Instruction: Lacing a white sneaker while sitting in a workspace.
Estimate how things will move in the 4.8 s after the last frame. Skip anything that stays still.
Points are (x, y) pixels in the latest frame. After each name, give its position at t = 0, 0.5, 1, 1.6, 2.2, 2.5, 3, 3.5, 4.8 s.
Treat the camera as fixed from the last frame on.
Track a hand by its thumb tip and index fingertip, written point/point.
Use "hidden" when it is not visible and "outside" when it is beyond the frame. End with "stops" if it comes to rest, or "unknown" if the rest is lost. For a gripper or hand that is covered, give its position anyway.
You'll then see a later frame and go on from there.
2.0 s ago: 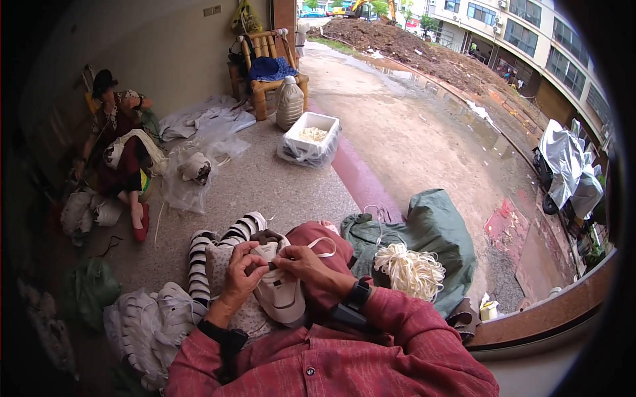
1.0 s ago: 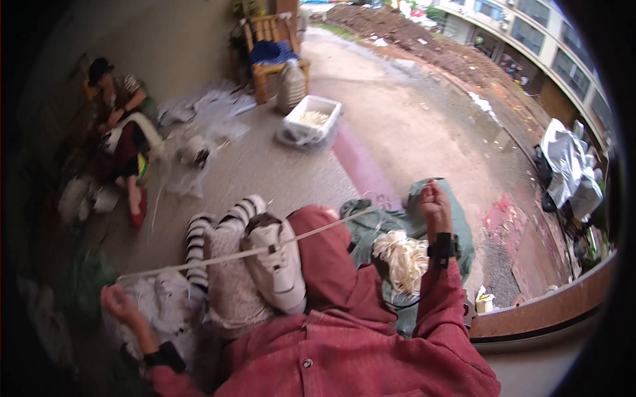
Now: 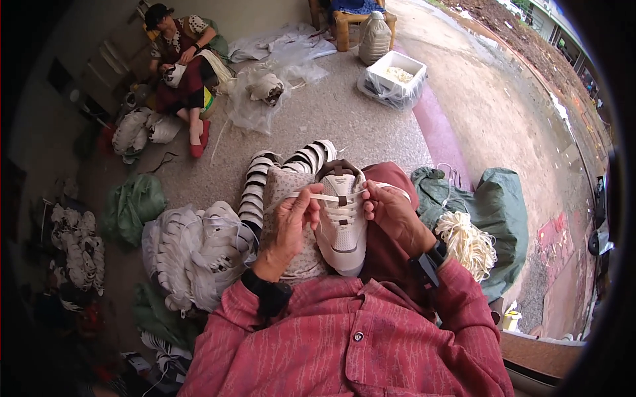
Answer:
left hand: (305, 192)/(322, 190) (320, 219)/(314, 219) (331, 206)/(333, 197) (335, 203)/(330, 198) (332, 203)/(329, 206) (296, 215)/(294, 219) (213, 249)/(215, 252) (175, 233)/(178, 231) (316, 203)/(311, 208)
right hand: (374, 183)/(365, 187) (361, 200)/(360, 201) (354, 208)/(355, 205) (352, 206)/(350, 200) (350, 198)/(353, 203) (363, 206)/(365, 209) (405, 180)/(396, 178) (482, 203)/(479, 197) (365, 201)/(371, 207)

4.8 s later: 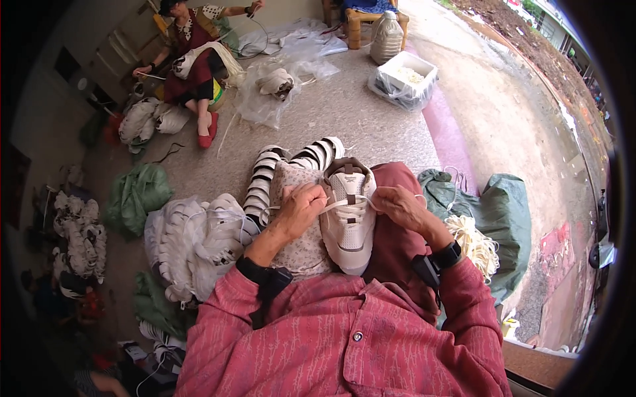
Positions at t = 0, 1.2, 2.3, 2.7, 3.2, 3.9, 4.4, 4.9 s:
left hand: (324, 200)/(318, 204) (329, 205)/(331, 190) (337, 200)/(329, 206) (335, 191)/(331, 200) (354, 194)/(355, 189) (313, 144)/(309, 144) (306, 172)/(309, 158) (345, 186)/(339, 174)
right hand: (373, 200)/(378, 207) (343, 195)/(339, 191) (424, 118)/(424, 123) (433, 137)/(432, 127) (372, 198)/(365, 179) (372, 194)/(366, 182) (390, 192)/(381, 184) (376, 187)/(377, 181)

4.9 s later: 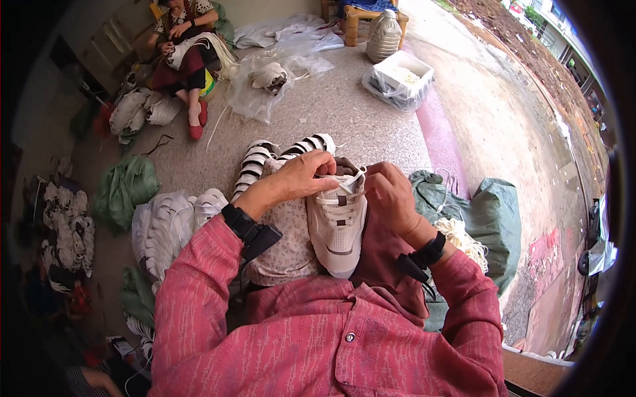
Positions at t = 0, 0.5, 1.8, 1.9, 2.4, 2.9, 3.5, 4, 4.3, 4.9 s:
left hand: (335, 186)/(329, 173) (333, 173)/(327, 166) (313, 182)/(316, 172) (322, 176)/(326, 165) (324, 178)/(320, 173) (272, 186)/(276, 171) (224, 185)/(225, 174) (221, 192)/(224, 181) (213, 189)/(219, 178) (303, 189)/(306, 194)
right hand: (367, 189)/(368, 183) (374, 207)/(371, 195) (386, 191)/(381, 180) (375, 176)/(368, 165) (372, 174)/(369, 171) (382, 181)/(383, 169) (442, 187)/(442, 181) (423, 187)/(418, 179) (425, 183)/(421, 177) (372, 190)/(368, 201)

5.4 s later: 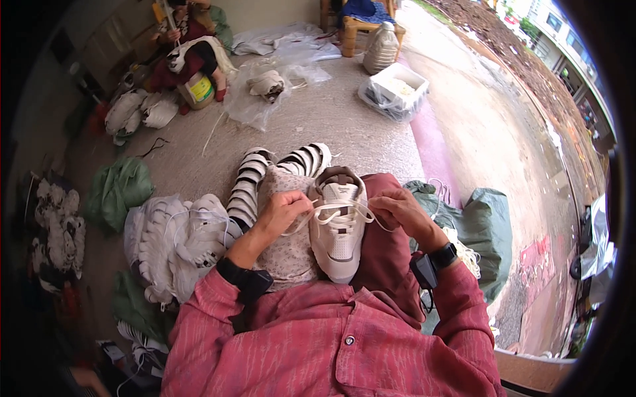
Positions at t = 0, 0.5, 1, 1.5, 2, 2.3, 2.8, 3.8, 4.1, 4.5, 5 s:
left hand: (308, 204)/(310, 211) (312, 199)/(313, 208) (321, 192)/(317, 198) (319, 204)/(320, 193) (323, 205)/(325, 193) (333, 208)/(329, 202) (327, 209)/(321, 204) (341, 190)/(341, 187) (347, 196)/(349, 192) (329, 179)/(333, 177) (291, 188)/(302, 179)
right hand: (374, 198)/(376, 212) (366, 194)/(370, 207) (368, 191)/(368, 196) (333, 199)/(328, 195) (346, 182)/(343, 176) (357, 176)/(357, 175) (354, 176)/(358, 174) (368, 193)/(367, 205) (366, 199)/(371, 210) (378, 182)/(375, 195) (370, 204)/(364, 194)

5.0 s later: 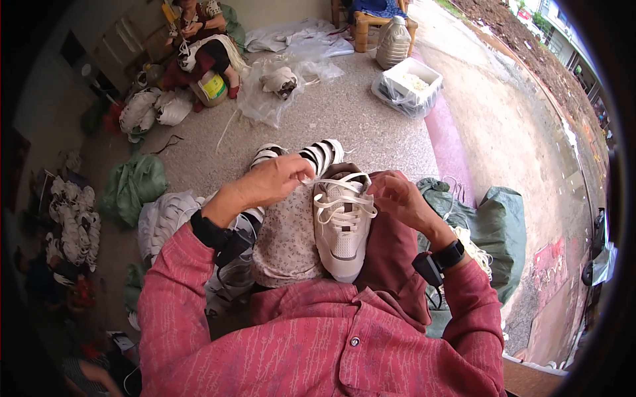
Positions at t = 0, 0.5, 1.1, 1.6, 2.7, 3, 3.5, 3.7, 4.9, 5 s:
white sneaker upper with brown lining: (343, 223) (343, 223) (343, 225) (344, 224) (383, 236) (396, 244) (396, 250) (396, 251) (377, 240) (346, 226)
flat white shoelace: (344, 203) (345, 205) (346, 211) (346, 203) (395, 251) (405, 278) (403, 288) (401, 289) (410, 234) (362, 225)
white sneaker upper with brown lining, unlaced: hidden hidden hidden hidden (341, 228) (345, 228) (340, 231) (299, 171) (145, 145) (171, 135)
left hand: (296, 184)/(308, 176) (318, 227)/(323, 205) (320, 224)/(325, 211) (319, 221)/(321, 212) (348, 173)/(342, 180) (352, 194)/(350, 186) (339, 198)/(351, 179) (260, 132)/(266, 110) (159, 169)/(180, 154) (182, 159)/(207, 145)
right hand: (377, 201)/(370, 191) (374, 206)/(372, 199) (373, 220)/(372, 210) (383, 207)/(380, 201) (402, 210)/(382, 190) (426, 224)/(406, 202) (442, 235)/(411, 209) (438, 233)/(411, 209) (407, 195)/(390, 178) (370, 187)/(355, 176)

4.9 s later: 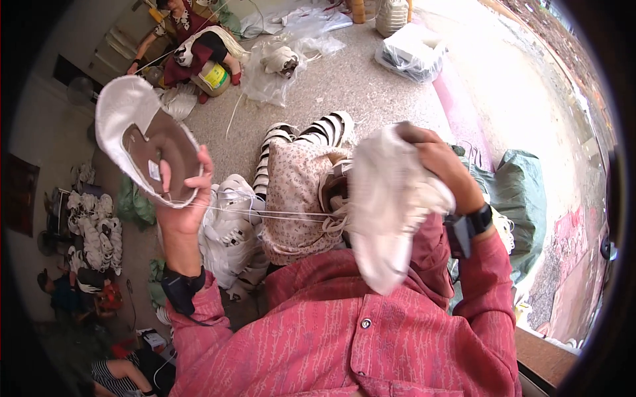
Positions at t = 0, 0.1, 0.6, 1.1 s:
white sneaker upper with brown lining: (390, 206) (357, 195) (375, 217) hidden
flat white shoelace: (423, 198) (374, 192) (381, 202) hidden
white sneaker upper with brown lining, unlaced: (147, 141) (170, 126) (330, 191) (351, 209)
left hand: (164, 161)/(183, 144) (183, 147)/(206, 130) (313, 137)/(319, 132) (345, 154)/(336, 140)
right hand: (416, 157)/(396, 140) (378, 152)/(361, 143) (341, 164)/(339, 151) (349, 156)/(352, 133)

